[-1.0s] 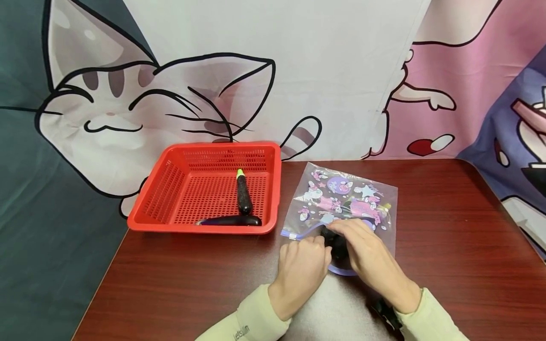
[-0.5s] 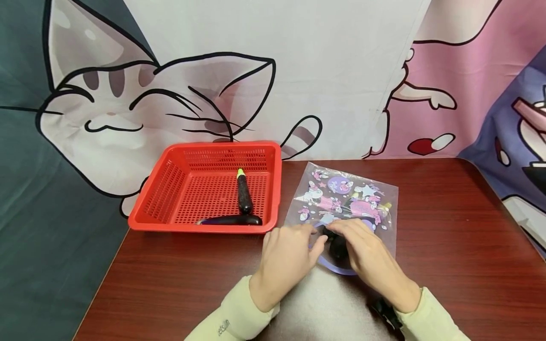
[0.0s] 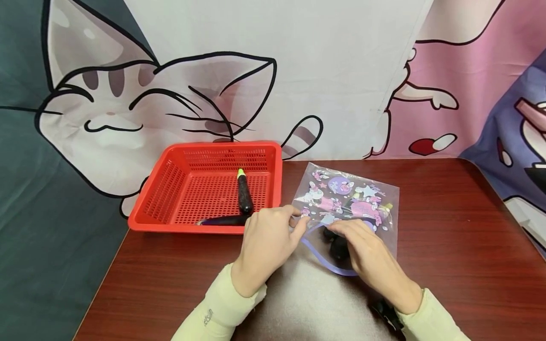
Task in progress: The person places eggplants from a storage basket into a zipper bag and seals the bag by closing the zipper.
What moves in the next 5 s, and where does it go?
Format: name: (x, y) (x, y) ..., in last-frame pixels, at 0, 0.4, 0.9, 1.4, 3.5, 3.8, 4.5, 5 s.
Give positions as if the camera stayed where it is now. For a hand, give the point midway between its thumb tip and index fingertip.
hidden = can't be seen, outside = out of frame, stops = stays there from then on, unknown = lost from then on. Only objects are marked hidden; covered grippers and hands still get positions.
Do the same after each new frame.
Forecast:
left hand: (303, 218) (288, 201) (263, 173) (254, 163) (247, 204) (246, 202) (240, 201) (234, 203)

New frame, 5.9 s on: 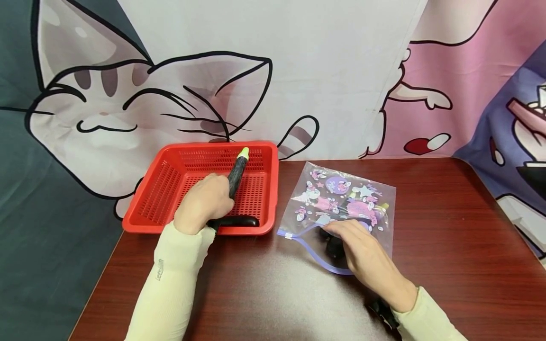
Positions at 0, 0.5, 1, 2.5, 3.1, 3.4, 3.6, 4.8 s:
dark bumpy vegetable with light green tip: (234, 180) (237, 185) (243, 192) (269, 234) (281, 246) (285, 251) (288, 255) (307, 249)
left hand: (223, 203) (227, 207) (236, 212) (260, 246) (264, 262) (266, 267) (267, 270) (289, 275)

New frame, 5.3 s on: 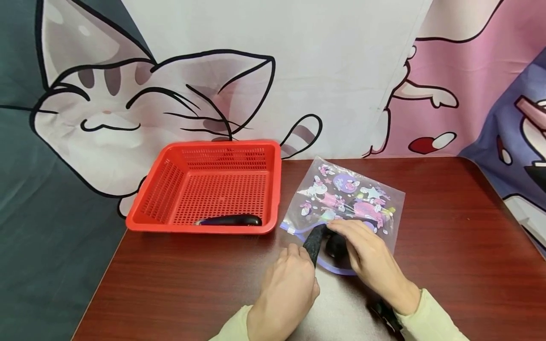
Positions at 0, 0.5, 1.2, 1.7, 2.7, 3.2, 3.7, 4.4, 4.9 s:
dark bumpy vegetable with light green tip: (313, 243) (316, 237) (322, 231) (325, 227) (328, 215) stops
left hand: (303, 267) (308, 253) (320, 248) (318, 238) (326, 237) (326, 239) (329, 247) (309, 245) (277, 223)

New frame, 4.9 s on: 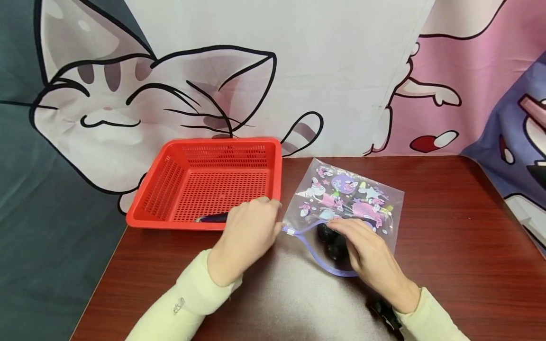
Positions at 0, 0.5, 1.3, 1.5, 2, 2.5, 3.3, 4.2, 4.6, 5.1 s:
glossy dark purple eggplant: (221, 218) (221, 218) (221, 218) (221, 218) (231, 216) (231, 215) (230, 212) (226, 195) (225, 189) (221, 193)
left hand: (277, 221) (258, 206) (243, 198) (242, 203) (245, 215) (242, 221) (241, 215) (240, 195) (231, 193) (224, 195)

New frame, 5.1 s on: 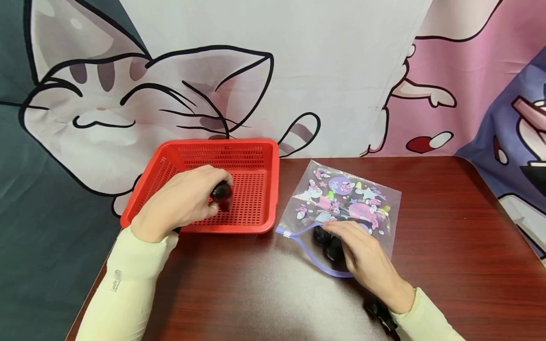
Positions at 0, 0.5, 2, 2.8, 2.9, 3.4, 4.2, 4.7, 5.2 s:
glossy dark purple eggplant: (222, 195) (224, 203) (252, 242) (292, 249) (294, 248) (305, 244) (319, 240) (326, 235) (331, 234)
left hand: (221, 197) (215, 206) (238, 246) (278, 258) (281, 257) (293, 256) (312, 255) (314, 254) (324, 255)

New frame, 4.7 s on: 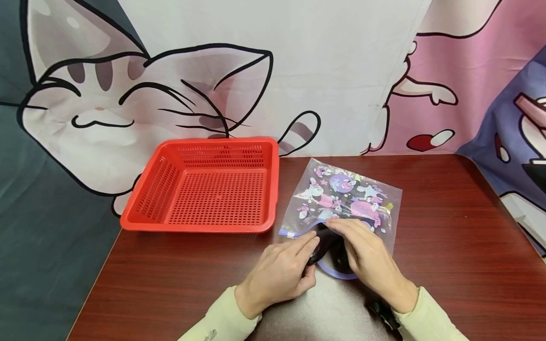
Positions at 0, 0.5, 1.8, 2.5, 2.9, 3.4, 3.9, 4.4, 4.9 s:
clear cartoon-print zipper bag: (342, 210) (345, 211) (345, 211) (345, 211) (345, 210) (346, 210) (346, 212) (348, 219) (349, 222)
left hand: (314, 254) (324, 255) (335, 239) (332, 237) (336, 242) (310, 245) (294, 239) (291, 253) (296, 262)
right hand: (335, 230) (335, 231) (335, 232) (333, 233) (334, 232) (335, 230) (335, 231) (320, 247) (307, 257)

